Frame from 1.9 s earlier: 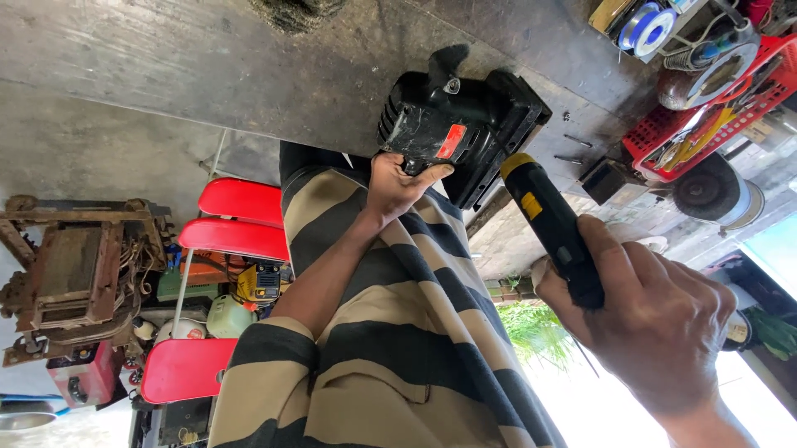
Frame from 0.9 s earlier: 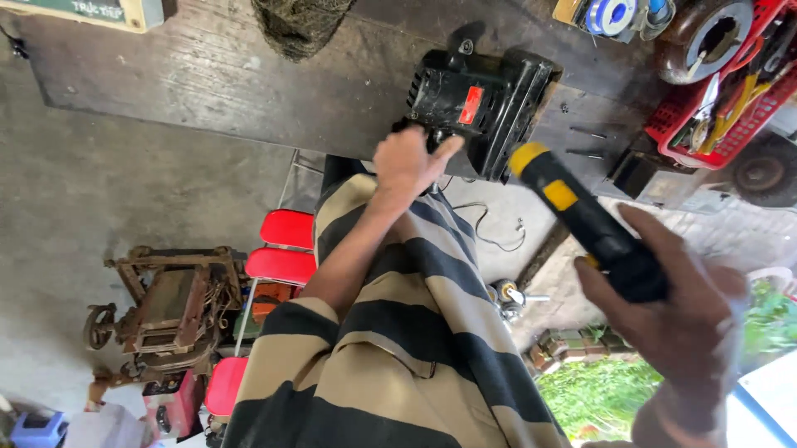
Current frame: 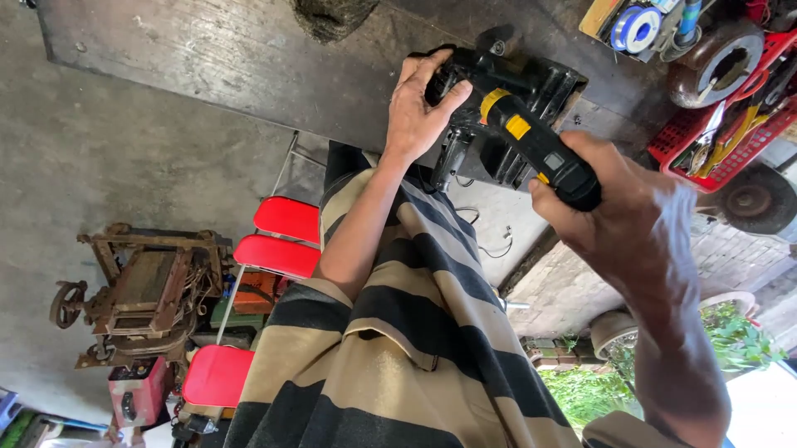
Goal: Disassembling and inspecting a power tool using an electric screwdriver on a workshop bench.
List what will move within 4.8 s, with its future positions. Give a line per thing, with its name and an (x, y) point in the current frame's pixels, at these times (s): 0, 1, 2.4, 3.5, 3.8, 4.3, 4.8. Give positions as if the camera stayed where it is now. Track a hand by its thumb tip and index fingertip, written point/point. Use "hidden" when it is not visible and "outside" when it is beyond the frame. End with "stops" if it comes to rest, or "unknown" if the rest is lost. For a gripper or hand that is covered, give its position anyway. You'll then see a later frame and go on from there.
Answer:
black and yellow electric screwdriver: (538, 147) (505, 118) (494, 109) (513, 170) (521, 174) (488, 175) (477, 166)
left hand: (466, 86)/(450, 53) (467, 88)/(450, 53) (466, 85)/(449, 52) (450, 113)/(435, 77) (449, 112)/(435, 78) (450, 112)/(435, 77) (461, 133)/(433, 75)
right hand: (539, 180)/(562, 150) (495, 165)/(531, 93) (494, 148)/(523, 88) (519, 202)/(546, 157) (528, 204)/(549, 167) (487, 210)/(518, 163) (476, 202)/(501, 148)

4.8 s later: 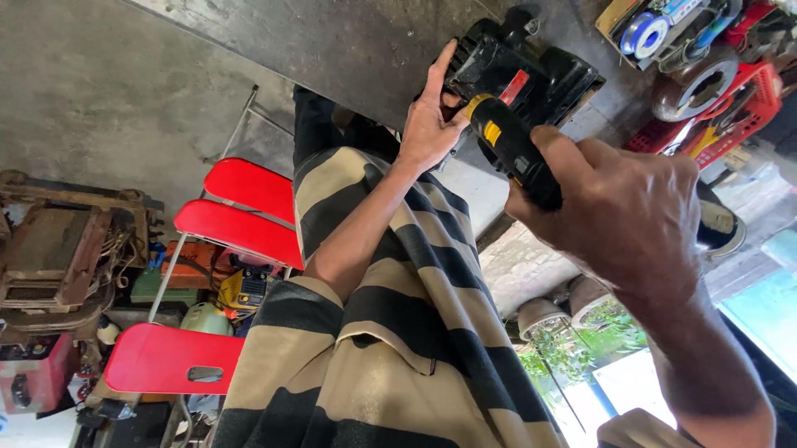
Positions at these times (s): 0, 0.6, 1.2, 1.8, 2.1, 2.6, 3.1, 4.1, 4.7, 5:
black power sander with red label: (518, 87) (520, 85) (520, 87) (555, 68) (552, 76) (545, 86) (556, 78) (558, 72) stops
black and yellow electric screwdriver: (513, 149) (512, 148) (512, 147) (641, 174) (572, 208) (553, 219) (550, 218) (552, 172) (550, 177) (548, 180)
left hand: (468, 112)/(450, 44) (465, 117)/(448, 44) (463, 117)/(447, 44) (506, 61)/(495, 18) (440, 138)/(442, 108) (465, 133)/(457, 100) (481, 117)/(467, 96) (476, 116)/(469, 108) (477, 118)/(464, 102) (478, 118)/(465, 101)
right hand: (507, 188)/(542, 133) (501, 194)/(543, 135) (502, 181)/(543, 138) (620, 218)/(683, 174) (563, 242)/(608, 208) (545, 247)/(573, 225) (545, 247)/(567, 226) (543, 195)/(589, 177) (545, 202)/(581, 177) (543, 206)/(578, 178)

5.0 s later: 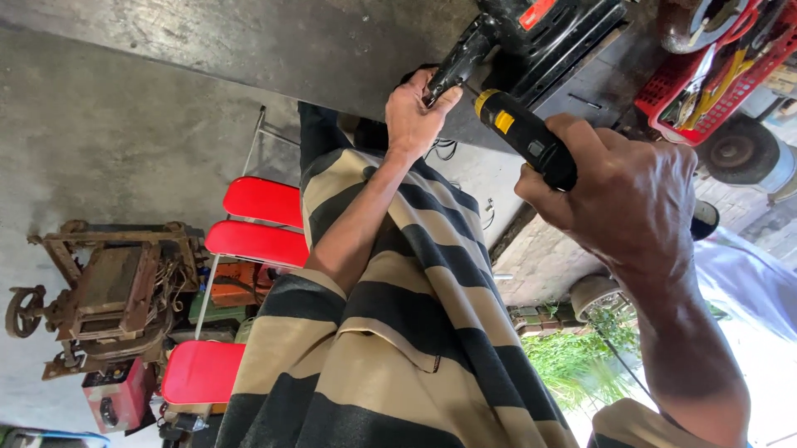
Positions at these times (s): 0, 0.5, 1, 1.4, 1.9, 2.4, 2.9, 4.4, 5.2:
black power sander with red label: (540, 24) (538, 27) (540, 22) (541, 22) (542, 18) (542, 24) (532, 29) (516, 43) (511, 47)
black and yellow electric screwdriver: (526, 137) (532, 129) (524, 153) (561, 156) (529, 174) (521, 173) (497, 142) (493, 137) (623, 189)
left hand: (460, 90)/(445, 76) (461, 91)/(447, 76) (461, 92)/(455, 69) (460, 91)/(456, 70) (458, 90)/(455, 67) (458, 88)/(453, 66) (457, 94)/(448, 75) (441, 105)/(446, 75) (419, 99)/(414, 102)
right hand: (524, 166)/(558, 129) (539, 153)/(566, 121) (527, 182)/(553, 148) (562, 187)/(587, 142) (531, 205)/(556, 166) (526, 205)/(546, 171) (490, 171)/(533, 132) (473, 164)/(527, 125) (608, 223)/(656, 185)

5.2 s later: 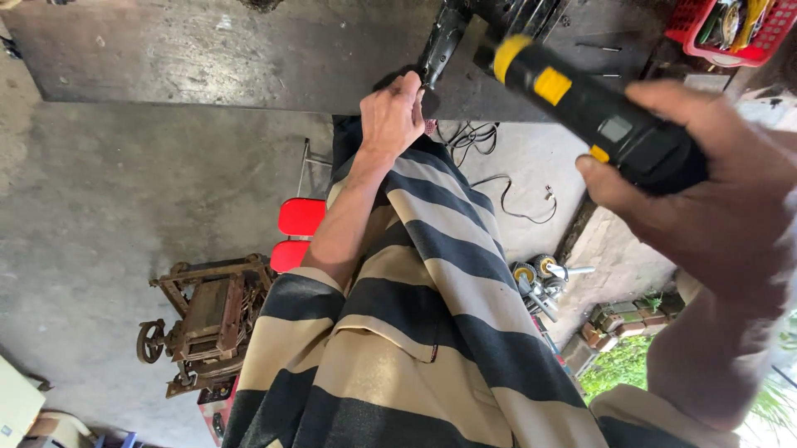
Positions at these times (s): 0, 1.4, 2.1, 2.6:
black power sander with red label: (492, 17) (461, 19) (413, 19) outside
black and yellow electric screwdriver: (595, 115) (639, 186) (595, 166) (519, 149)
left hand: (416, 92)/(409, 95) (416, 43)/(412, 40) (400, 72)/(393, 68) (398, 35)/(393, 46)
right hand: (589, 154)/(629, 100) (640, 216)/(678, 189) (597, 195)/(603, 177) (530, 172)/(530, 154)

